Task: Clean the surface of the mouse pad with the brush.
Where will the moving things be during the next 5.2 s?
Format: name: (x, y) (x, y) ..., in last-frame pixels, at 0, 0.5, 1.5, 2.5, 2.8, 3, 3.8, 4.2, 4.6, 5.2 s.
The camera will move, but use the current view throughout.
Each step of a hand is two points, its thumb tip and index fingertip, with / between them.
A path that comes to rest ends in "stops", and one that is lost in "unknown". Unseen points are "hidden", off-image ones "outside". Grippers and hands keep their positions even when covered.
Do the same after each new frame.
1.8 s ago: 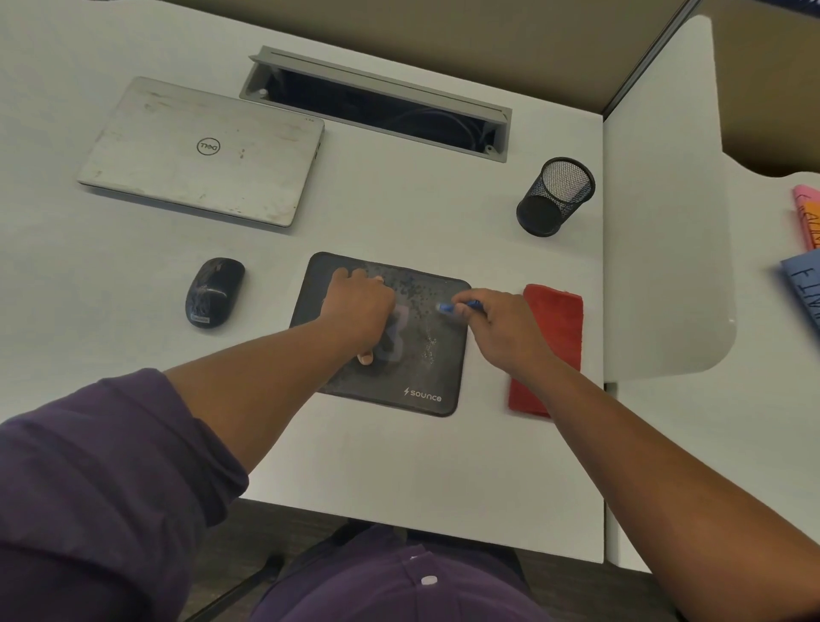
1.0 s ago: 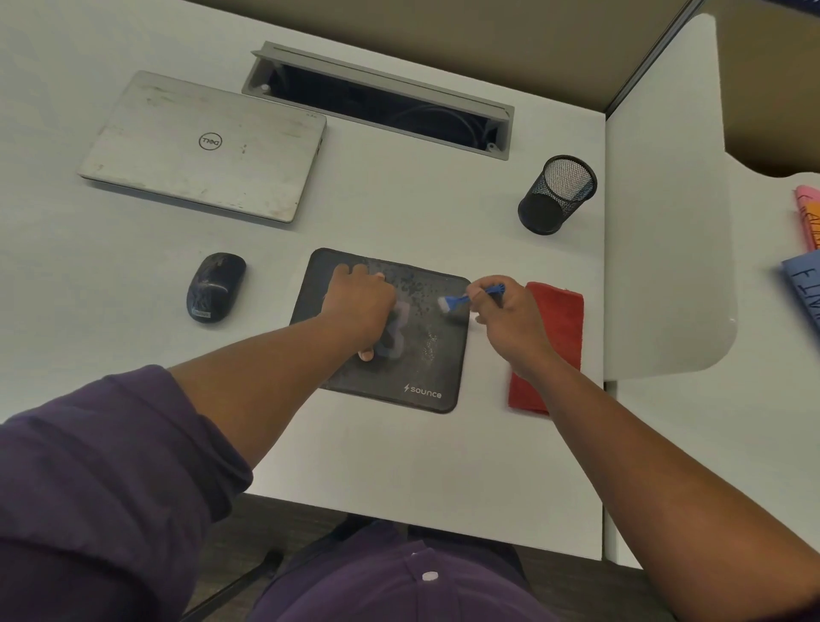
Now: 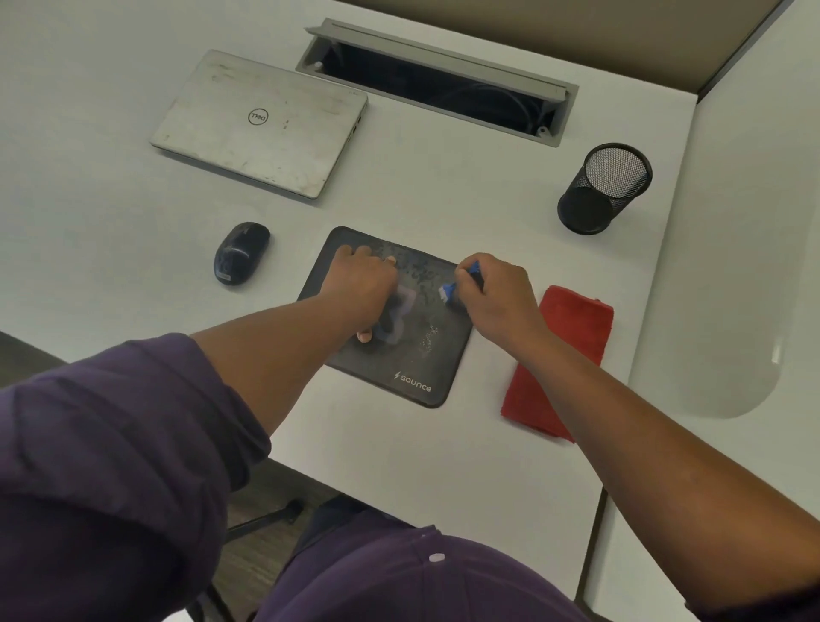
small blue brush: (460, 281) (447, 301) (430, 329) (458, 319) (459, 327) (456, 354) (438, 364) (421, 358) (418, 375) (426, 363)
right hand: (466, 270)/(459, 280) (450, 295)/(447, 303) (429, 320)/(425, 329) (459, 312)/(454, 321) (459, 317)/(455, 334) (452, 345)/(453, 362) (441, 352)/(438, 375) (419, 356)/(418, 373) (418, 362)/(415, 375) (427, 359)/(425, 377)

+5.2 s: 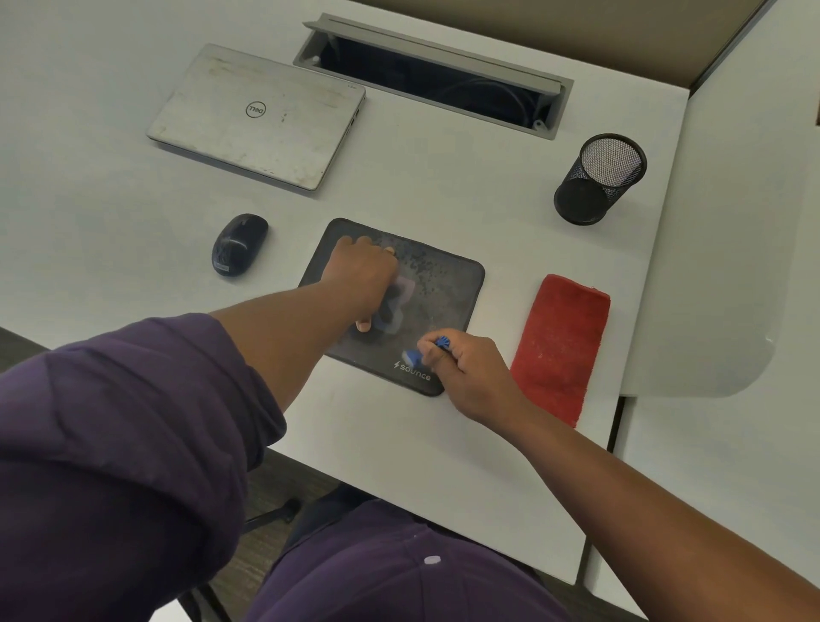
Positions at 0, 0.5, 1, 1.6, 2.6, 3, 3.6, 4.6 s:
small blue brush: (425, 350) (446, 347) (453, 321) (464, 313) (458, 316) (451, 337) (460, 325) (434, 364)
right hand: (426, 346)/(424, 364) (454, 329)/(449, 345) (453, 319)/(446, 333) (464, 311)/(459, 317) (452, 313)/(449, 317) (445, 331)/(450, 350) (460, 319)/(460, 340) (439, 358)/(435, 375)

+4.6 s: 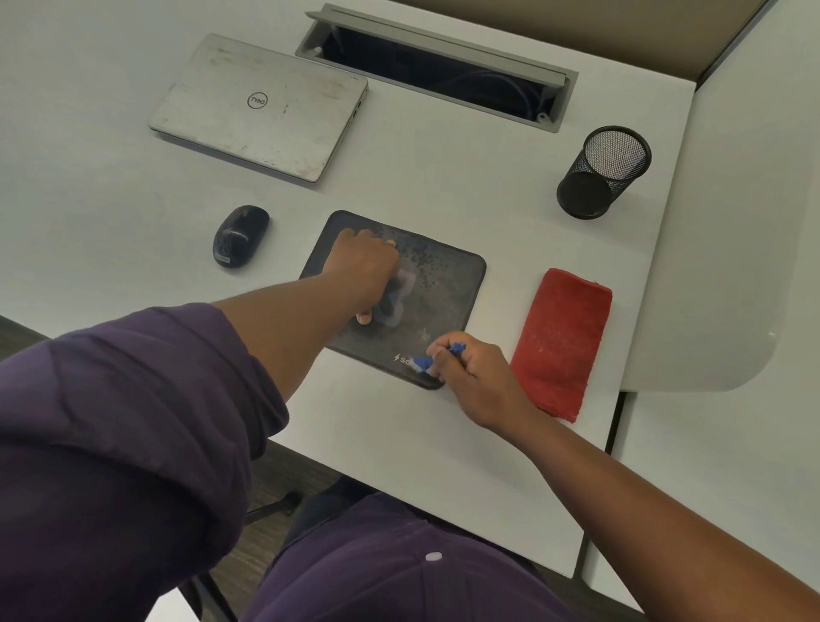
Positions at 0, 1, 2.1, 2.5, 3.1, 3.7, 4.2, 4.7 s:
small blue brush: (434, 357) (397, 350) (405, 359) (396, 347) (392, 359) (411, 367) (403, 362) (394, 349)
right hand: (439, 350)/(435, 368) (398, 347)/(395, 352) (410, 334)/(410, 349) (400, 330)/(402, 344) (393, 340)/(392, 356) (414, 346)/(417, 354) (419, 349)/(416, 359) (417, 344)/(397, 349)

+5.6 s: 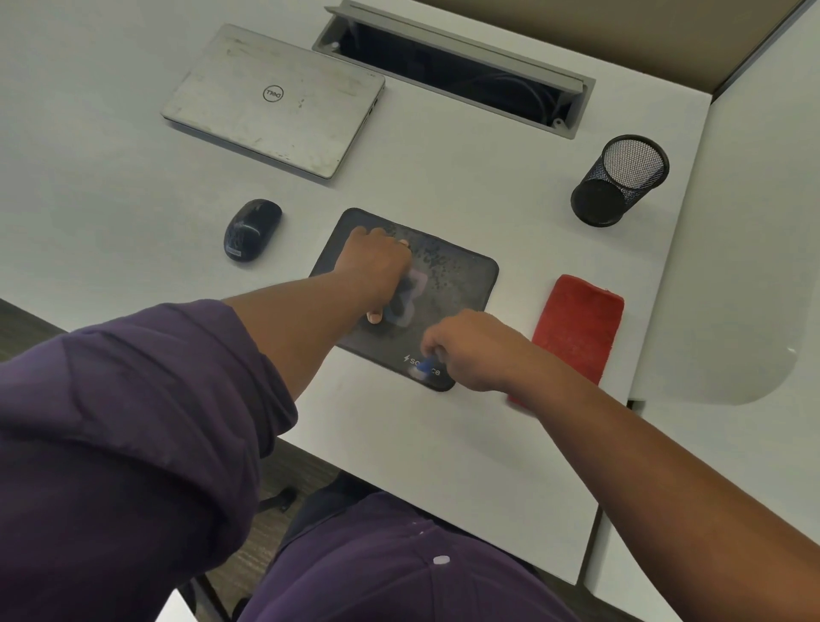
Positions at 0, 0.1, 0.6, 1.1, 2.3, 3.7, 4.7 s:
small blue brush: (428, 363) (445, 375) (452, 370) (459, 341) (481, 292) (467, 296) (467, 310)
right hand: (452, 354)/(426, 359) (462, 358)/(435, 363) (477, 360)/(447, 363) (498, 347)/(467, 344) (484, 300)/(478, 305) (468, 277)/(467, 294) (468, 311)/(468, 331)

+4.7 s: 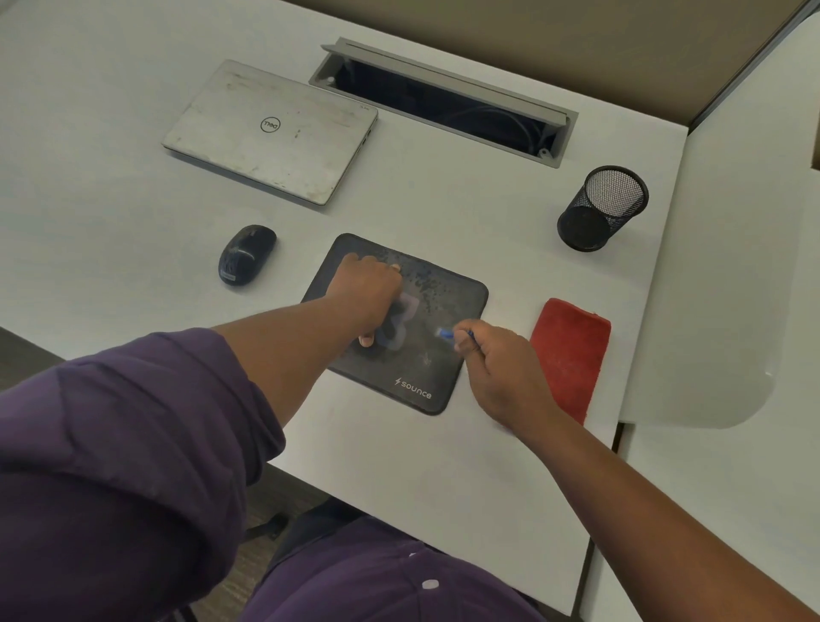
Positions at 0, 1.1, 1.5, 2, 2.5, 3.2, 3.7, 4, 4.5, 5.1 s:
small blue brush: (456, 335) (450, 377) (458, 355) (445, 377) (457, 344) (486, 317) (477, 345) (485, 300) (501, 293) (479, 320)
left hand: (360, 340)/(382, 283) (358, 336)/(380, 288) (370, 326)/(383, 292) (360, 336)/(379, 291) (362, 340)/(378, 293) (362, 337)/(380, 288) (359, 341)/(382, 283) (357, 341)/(379, 287) (356, 337)/(376, 300) (357, 343)/(378, 288)
right hand: (457, 335)/(457, 355) (445, 373)/(447, 373) (456, 355)/(448, 361) (451, 361)/(442, 376) (457, 342)/(450, 354) (483, 322)/(478, 333) (468, 340)/(467, 355) (486, 296)/(475, 303) (509, 287)/(490, 291) (480, 318)/(478, 328)

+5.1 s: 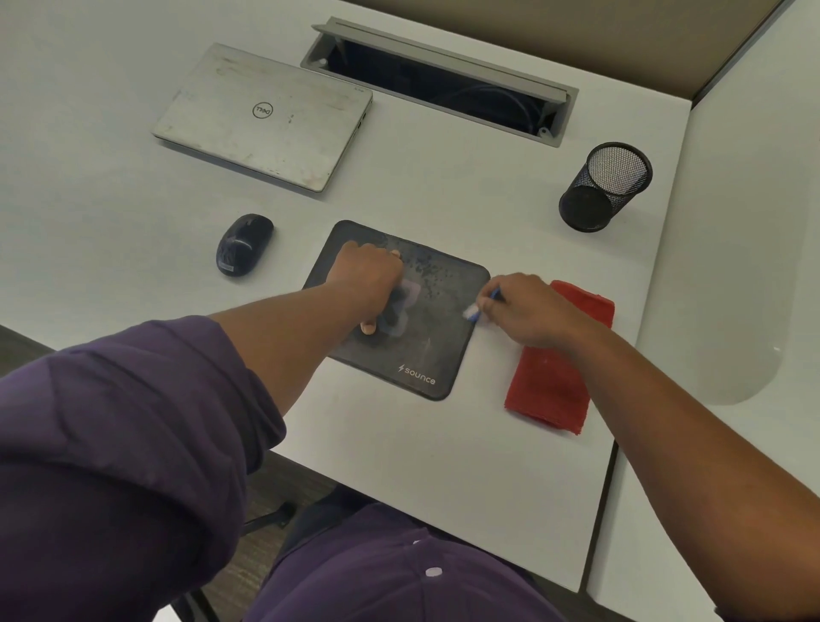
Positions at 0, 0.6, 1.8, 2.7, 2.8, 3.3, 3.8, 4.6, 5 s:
small blue brush: (482, 304) (494, 274) (488, 285) (477, 306) (464, 348) (456, 347) (463, 321) (431, 345) (440, 327)
right hand: (483, 302)/(481, 312) (495, 273)/(487, 281) (491, 268)/(487, 278) (476, 318)/(473, 326) (465, 347)/(459, 354) (457, 333)/(451, 338) (455, 323)/(453, 333) (431, 338)/(427, 354) (430, 325)/(426, 341)

